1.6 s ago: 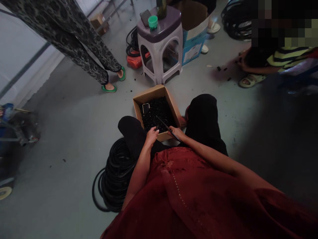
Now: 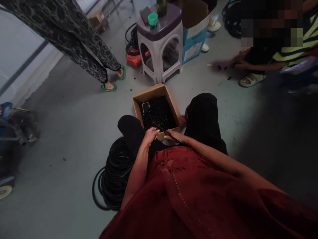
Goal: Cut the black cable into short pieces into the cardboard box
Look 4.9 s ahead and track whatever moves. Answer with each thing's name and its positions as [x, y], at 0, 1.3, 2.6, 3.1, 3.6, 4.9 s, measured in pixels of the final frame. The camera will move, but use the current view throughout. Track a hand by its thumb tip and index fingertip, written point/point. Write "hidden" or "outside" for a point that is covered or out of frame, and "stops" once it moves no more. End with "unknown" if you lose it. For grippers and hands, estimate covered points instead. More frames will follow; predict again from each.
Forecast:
black scissors: [168, 134] [173, 126] [175, 129] [168, 125] [175, 114] [167, 121]
coiled black cable: [114, 175] [114, 175] [105, 184] [109, 174] [107, 175] [105, 161]
left hand: [160, 130]/[159, 131] [160, 133]/[157, 127] [165, 140]/[168, 137] [165, 134]/[167, 132] [154, 144]/[157, 143] [162, 135]/[163, 127]
right hand: [165, 137]/[165, 135] [169, 126]/[170, 128] [168, 132]/[168, 129] [166, 131]/[166, 125] [168, 122]/[169, 116] [167, 130]/[164, 123]

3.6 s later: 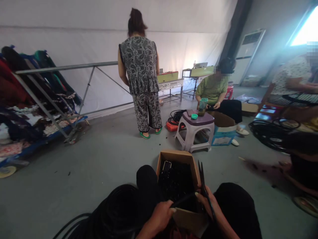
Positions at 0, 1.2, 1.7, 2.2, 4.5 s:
black scissors: [204, 189] [195, 191] [193, 195] [191, 196] hidden
coiled black cable: [114, 214] [122, 196] [123, 194] hidden [101, 228]
left hand: [174, 211]/[175, 213] [185, 206]/[187, 197] [183, 206]/[185, 203] unknown
right hand: [196, 193]/[197, 187] [192, 202]/[190, 191] [189, 204]/[189, 195] [186, 204]/[187, 198] unknown

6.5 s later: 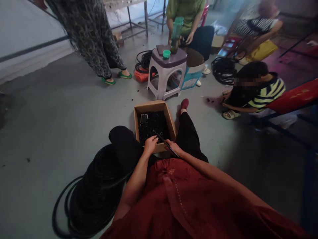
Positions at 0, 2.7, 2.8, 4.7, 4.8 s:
coiled black cable: [92, 193] [86, 198] [87, 200] stops
left hand: [157, 138]/[157, 136] [162, 151]/[164, 147] [162, 151]/[164, 147] [157, 143]/[158, 140] [157, 143]/[158, 141]
right hand: [166, 148]/[164, 145] [164, 140]/[165, 138] [164, 140]/[165, 137] [166, 148]/[164, 148] [166, 149]/[164, 148]

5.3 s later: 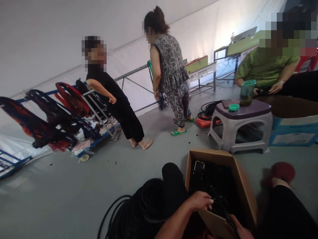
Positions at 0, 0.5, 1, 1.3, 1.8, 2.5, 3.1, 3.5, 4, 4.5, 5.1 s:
black scissors: [227, 215] [227, 213] [228, 211] [238, 214] [236, 213] [223, 213] [224, 214] [226, 220] [226, 219] [227, 218] [232, 221]
coiled black cable: [139, 212] [139, 209] [138, 214] [144, 210] [144, 208] [145, 210] [146, 210] [142, 210] [142, 207] [141, 208] [138, 211]
left hand: [212, 203]/[213, 206] [210, 201]/[210, 205] [209, 195]/[210, 200] [207, 191]/[208, 192] [207, 193]/[208, 191] [212, 196]/[213, 196] [214, 200]/[215, 204] [214, 204]/[216, 203] [214, 203]/[217, 203] [210, 208]/[213, 212] [218, 215]/[216, 215]

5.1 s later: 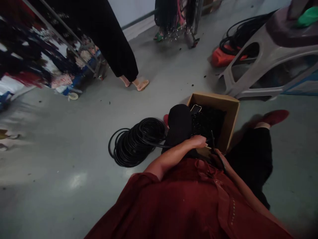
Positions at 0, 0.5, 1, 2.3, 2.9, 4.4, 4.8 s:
black scissors: [216, 148] [219, 149] [218, 148] [215, 142] [222, 144] hidden [215, 146]
coiled black cable: [137, 141] [136, 142] [137, 141] [141, 140] [146, 141] [147, 141] [143, 142]
left hand: [208, 146]/[204, 145] [211, 145]/[209, 146] [212, 142]/[210, 144] [210, 137]/[210, 139] [214, 135]/[215, 138] [212, 139]/[212, 142] [211, 140]/[210, 143]

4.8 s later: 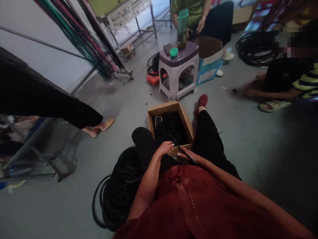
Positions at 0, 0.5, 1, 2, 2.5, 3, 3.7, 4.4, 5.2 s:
black scissors: [179, 147] [180, 147] [179, 146] [179, 144] [180, 142] [182, 140] [185, 141] [179, 146] [179, 146]
coiled black cable: [118, 189] [117, 192] [114, 195] [118, 188] [119, 188] [118, 188] [119, 186] stops
left hand: [173, 145]/[174, 147] [173, 145]/[174, 147] [173, 145]/[173, 148] [173, 144]/[173, 147] [174, 146]/[175, 148] [178, 150]/[177, 142] unknown

